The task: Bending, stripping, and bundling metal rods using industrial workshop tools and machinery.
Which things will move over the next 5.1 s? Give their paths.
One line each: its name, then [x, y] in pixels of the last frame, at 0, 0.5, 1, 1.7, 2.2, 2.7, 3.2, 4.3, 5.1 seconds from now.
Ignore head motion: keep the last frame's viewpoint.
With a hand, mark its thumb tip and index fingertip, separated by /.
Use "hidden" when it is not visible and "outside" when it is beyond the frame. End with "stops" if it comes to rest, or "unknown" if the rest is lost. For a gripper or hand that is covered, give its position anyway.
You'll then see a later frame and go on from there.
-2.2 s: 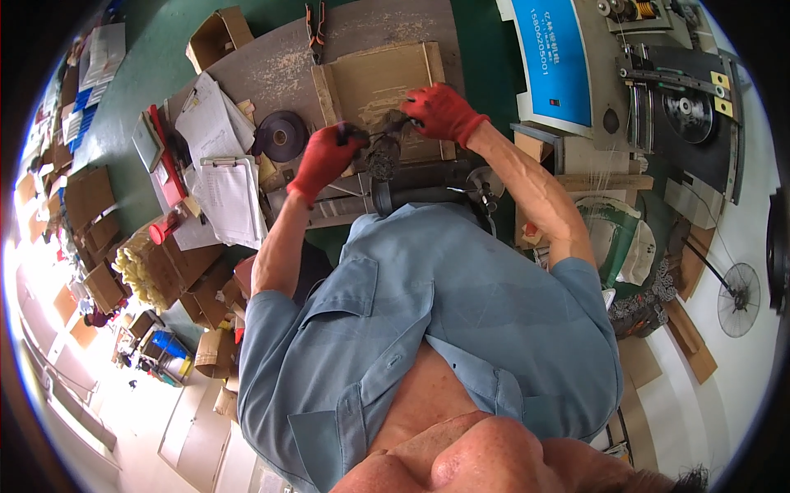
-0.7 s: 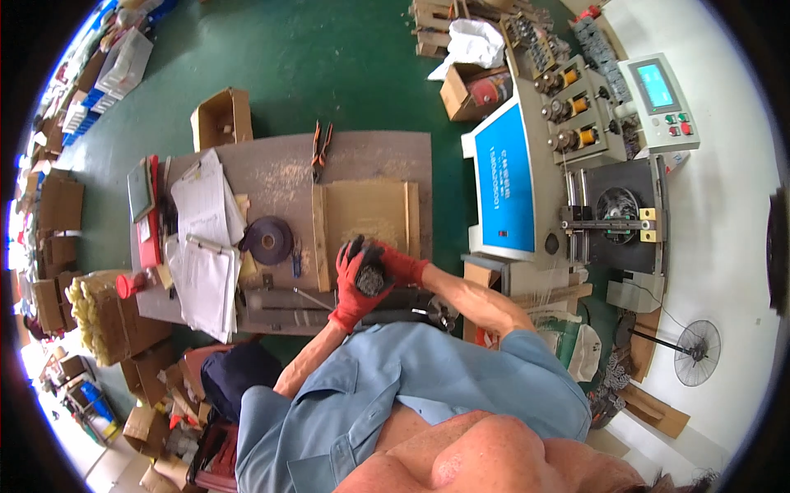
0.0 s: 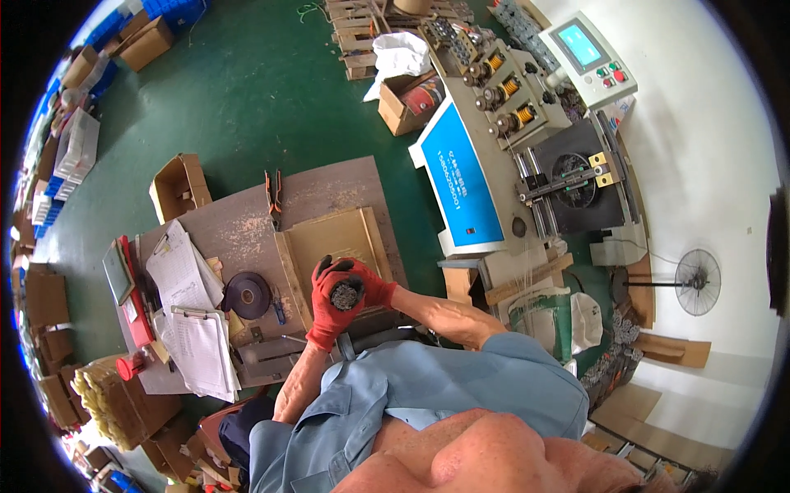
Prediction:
bundle of metal rods with purple tie: [346, 292] [351, 281] [360, 277] [364, 269] [352, 257] [355, 262] [358, 263] [320, 252] [368, 235]
left hand: [360, 293]/[351, 277] [364, 282]/[350, 267] [370, 281]/[357, 267] [373, 278]/[358, 264] [365, 264]/[349, 249] [368, 276]/[342, 246] [369, 272]/[352, 251] [342, 248]/[325, 239] [342, 217]/[354, 210]
right hand: [339, 300]/[328, 281] [345, 295]/[333, 270] [352, 285]/[343, 265] [363, 273]/[354, 253] [350, 271]/[342, 242] [361, 257]/[354, 242] [356, 249]/[343, 247] [330, 276]/[328, 253] [380, 246]/[377, 216]

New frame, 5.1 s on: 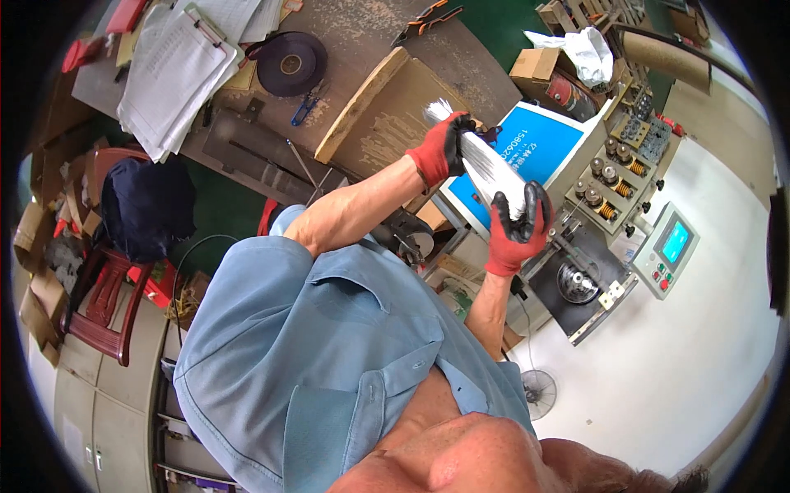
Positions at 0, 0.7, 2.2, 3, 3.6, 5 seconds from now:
bundle of metal rods with purple tie: [484, 164] [469, 134] [425, 130] [436, 146] [434, 136] [426, 131]
left hand: [467, 112]/[482, 123] [450, 101]/[476, 110] [450, 113]/[453, 97] [461, 182]/[481, 151] [468, 191]/[490, 188] [465, 190]/[483, 180]
right hand: [497, 197]/[535, 189] [465, 143]/[489, 118] [427, 191]/[481, 162] [408, 148]/[420, 114] [418, 163]/[423, 123] [449, 140]/[445, 118]

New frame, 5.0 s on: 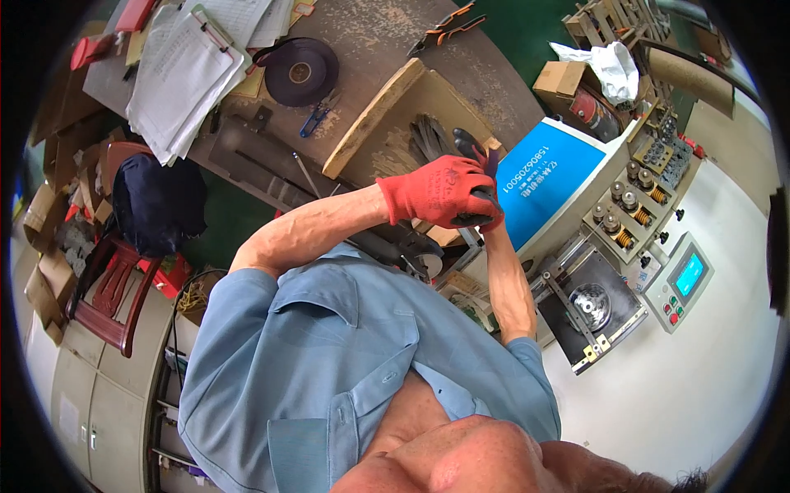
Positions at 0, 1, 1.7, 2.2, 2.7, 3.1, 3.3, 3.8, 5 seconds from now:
bundle of metal rods with purple tie: [442, 153] [441, 158] [443, 158] [440, 156] [446, 163] [443, 160] [445, 159] [444, 160] [441, 178]
left hand: [477, 222]/[497, 214] [479, 231]/[500, 219] [479, 228]/[498, 218] [472, 208]/[490, 199] [471, 208]/[484, 198] [467, 200]/[483, 187] [466, 201]/[481, 188] [468, 204]/[480, 192] [413, 122]/[424, 83]
right hand: [466, 163]/[463, 138] [445, 184]/[440, 162] [443, 182]/[439, 161] [430, 148]/[437, 122] [434, 142]/[449, 114] [431, 150]/[447, 122] [428, 155]/[442, 126] [409, 147]/[422, 118] [420, 188]/[421, 175]

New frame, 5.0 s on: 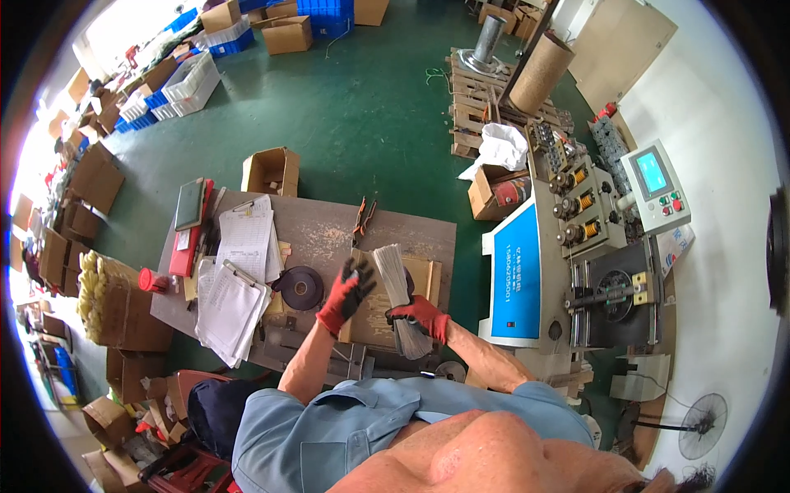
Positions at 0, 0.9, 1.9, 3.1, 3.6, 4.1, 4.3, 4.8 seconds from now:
bundle of metal rods with purple tie: [402, 302] [415, 305] [426, 273] [420, 335] [427, 365] [470, 419] [482, 444] outside
left hand: [358, 277]/[359, 257] [397, 280]/[402, 285] [411, 265]/[427, 268] [422, 317]/[436, 319] [440, 365]/[455, 361] [480, 438]/[493, 427] [494, 467]/[503, 458] outside
right hand: [390, 313]/[394, 310] [427, 351]/[446, 292] [404, 286]/[403, 248] [468, 360]/[459, 353] [431, 409]/[449, 384] [442, 462]/[468, 446] [459, 477]/[477, 465] outside

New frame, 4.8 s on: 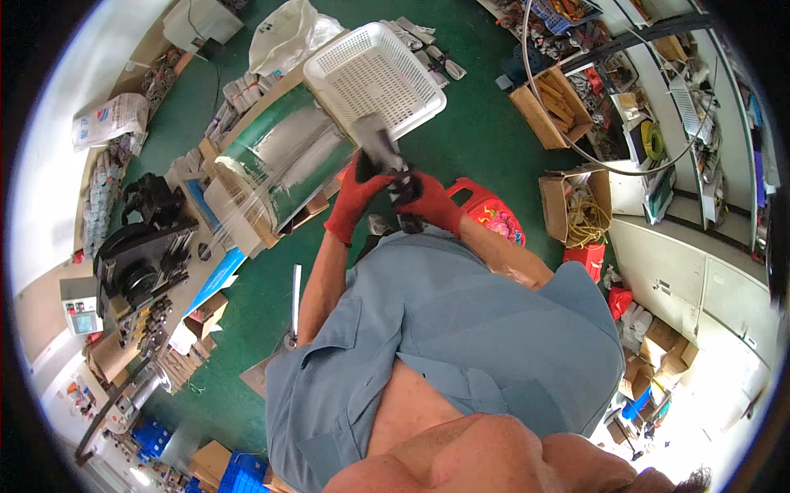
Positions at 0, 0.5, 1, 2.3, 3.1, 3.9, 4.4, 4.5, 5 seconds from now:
bundle of metal rods with purple tie: [394, 170] [499, 109] [465, 89] [450, 61] stops
left hand: [384, 174]/[375, 145] [387, 191]/[386, 192] [432, 204]/[426, 209] [445, 249]/[446, 256] [387, 176]/[380, 184] [300, 24]/[256, 46] [303, 12]/[304, 15] outside unknown
right hand: [396, 207]/[400, 183] [499, 99]/[496, 99] [459, 85]/[469, 86] [385, 90]/[382, 88] outside outside outside outside unknown

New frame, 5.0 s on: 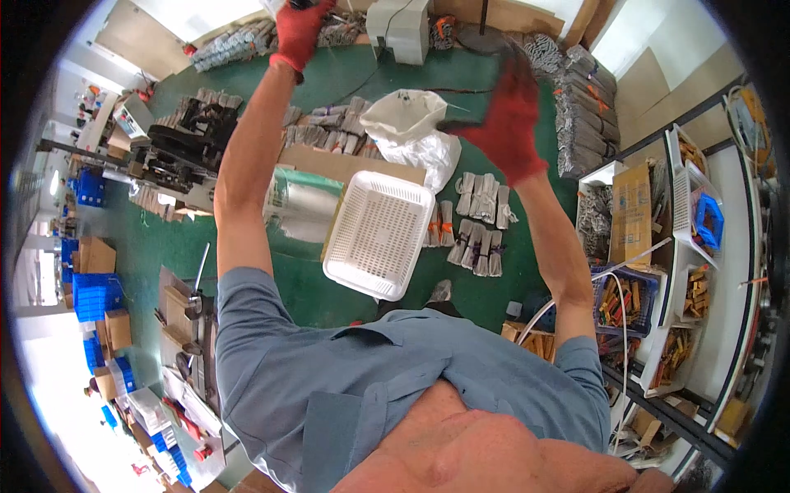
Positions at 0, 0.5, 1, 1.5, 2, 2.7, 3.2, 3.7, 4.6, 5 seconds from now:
long thin metal wire: [452, 106] [357, 190] [296, 254] [293, 259] [359, 226] [556, 144] [541, 160] [511, 172] [358, 367] [416, 349]
left hand: outside [368, 28]/[371, 19] [262, 173]/[262, 164] [308, 287]/[310, 283] [355, 328]/[349, 323] [553, 114]/[532, 89] [450, 109]/[470, 105] [390, 118]/[418, 128] [427, 318]/[417, 286] [408, 298]/[403, 272]
right hand: [446, 120]/[505, 50] [348, 75]/[350, 78] [402, 32]/[407, 34] [413, 30]/[406, 28] outside [550, 19]/[528, 23] [510, 164]/[494, 175] [512, 278]/[531, 223] [415, 309]/[418, 302] [423, 297]/[424, 287]

